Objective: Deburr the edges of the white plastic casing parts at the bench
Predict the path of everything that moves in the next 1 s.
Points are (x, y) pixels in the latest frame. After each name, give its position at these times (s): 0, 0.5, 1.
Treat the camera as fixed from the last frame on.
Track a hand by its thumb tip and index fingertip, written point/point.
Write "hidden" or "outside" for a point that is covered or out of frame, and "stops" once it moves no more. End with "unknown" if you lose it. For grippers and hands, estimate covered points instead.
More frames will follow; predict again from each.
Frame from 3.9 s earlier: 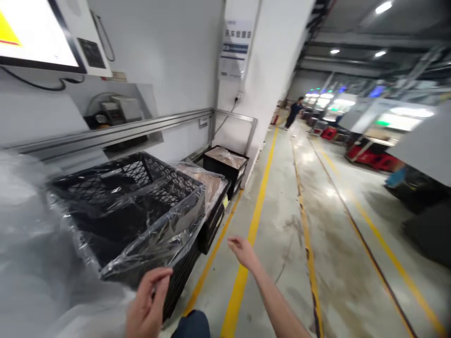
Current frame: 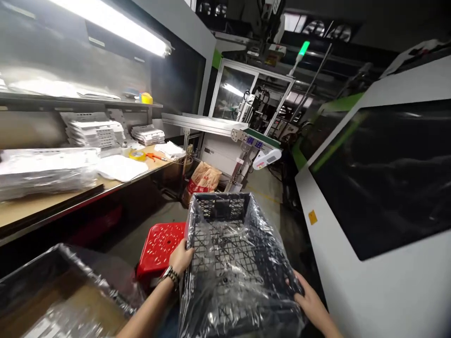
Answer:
black lattice crate with clear plastic liner: (236, 263) (229, 191) (228, 190)
left hand: (195, 243)/(190, 242) (209, 195)/(206, 197) (220, 198)/(217, 200)
right hand: (296, 293)/(286, 268) (259, 194)/(254, 188) (249, 193)/(246, 188)

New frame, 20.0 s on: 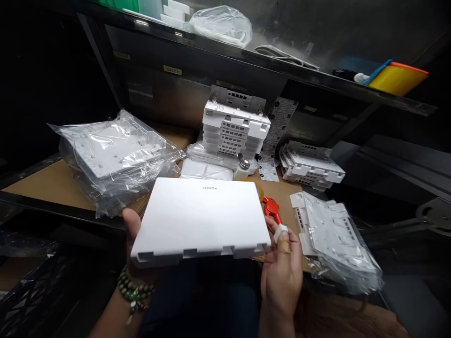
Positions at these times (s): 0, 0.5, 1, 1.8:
white Huawei plastic casing: (203, 219) (202, 232) (210, 238) (221, 223)
right hand: (284, 233)/(277, 226) (277, 233)/(269, 230) (294, 242)/(293, 235) (272, 232)/(269, 225)

